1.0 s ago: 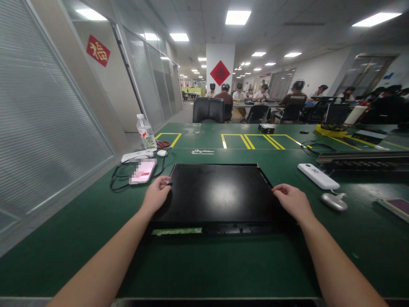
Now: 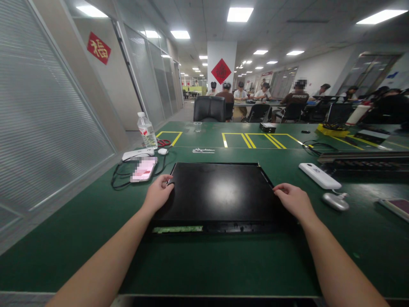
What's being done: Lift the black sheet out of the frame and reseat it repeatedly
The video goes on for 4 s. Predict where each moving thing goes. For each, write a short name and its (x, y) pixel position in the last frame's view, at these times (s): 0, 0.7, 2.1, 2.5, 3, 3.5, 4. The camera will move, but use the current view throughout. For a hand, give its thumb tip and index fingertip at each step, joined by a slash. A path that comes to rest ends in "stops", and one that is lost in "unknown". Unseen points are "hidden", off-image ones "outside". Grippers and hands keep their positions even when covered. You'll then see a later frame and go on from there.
left hand: (173, 185)/(173, 179) (173, 184)/(172, 178) (171, 188)/(173, 185) (170, 188)/(173, 185) (168, 186)/(165, 183) (167, 188)/(166, 186) (167, 188)/(167, 186)

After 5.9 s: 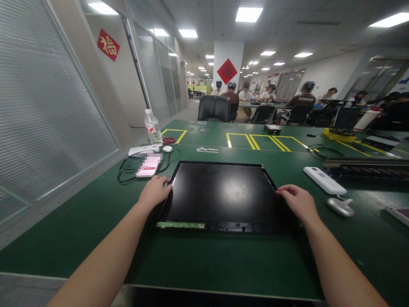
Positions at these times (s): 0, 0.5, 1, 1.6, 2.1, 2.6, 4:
right hand: (281, 191)/(278, 192) (290, 190)/(286, 187) (282, 195)/(276, 192) stops

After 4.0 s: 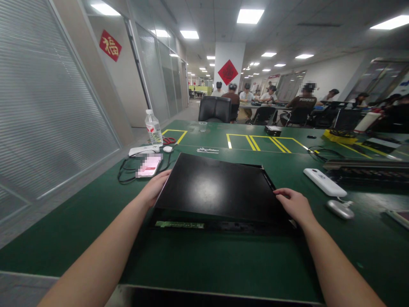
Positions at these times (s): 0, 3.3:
glossy black sheet: (219, 187) (316, 180)
left hand: (176, 178)/(179, 170) (177, 188)/(181, 182)
right hand: (279, 196)/(274, 193) (317, 190)/(337, 192)

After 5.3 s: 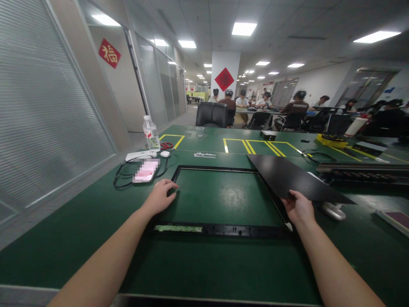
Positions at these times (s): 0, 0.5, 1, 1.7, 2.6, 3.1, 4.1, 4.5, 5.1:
glossy black sheet: hidden hidden (284, 176) hidden (211, 186) (209, 188) (212, 190) (214, 191) (216, 192)
left hand: (175, 193)/(178, 190) (176, 193)/(179, 190) (176, 190)/(178, 187) (162, 173)/(169, 175) (162, 175)/(167, 167) (163, 176)/(167, 170) (166, 178)/(167, 172) (171, 181)/(172, 174) (177, 185)/(176, 178)

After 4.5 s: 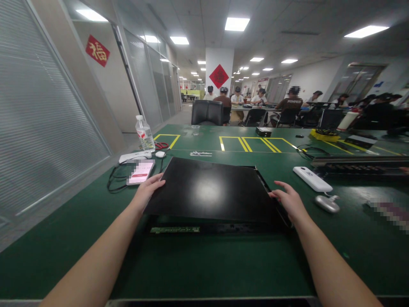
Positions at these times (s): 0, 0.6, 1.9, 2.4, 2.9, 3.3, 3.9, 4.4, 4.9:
right hand: (273, 191)/(273, 182) (272, 192)/(272, 185) (271, 195)/(267, 193) stops

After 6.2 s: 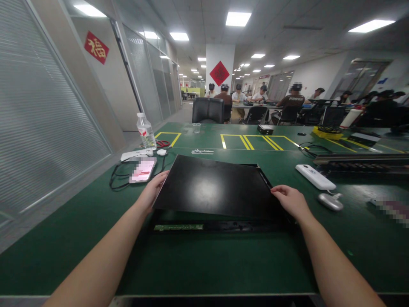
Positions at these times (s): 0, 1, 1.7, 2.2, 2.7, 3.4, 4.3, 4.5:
left hand: (169, 176)/(173, 170) (172, 178)/(173, 173) (174, 183)/(174, 174) (174, 188)/(173, 182) (176, 191)/(174, 186) (175, 190)/(175, 187) (178, 192)/(177, 184) (184, 206)/(187, 195)

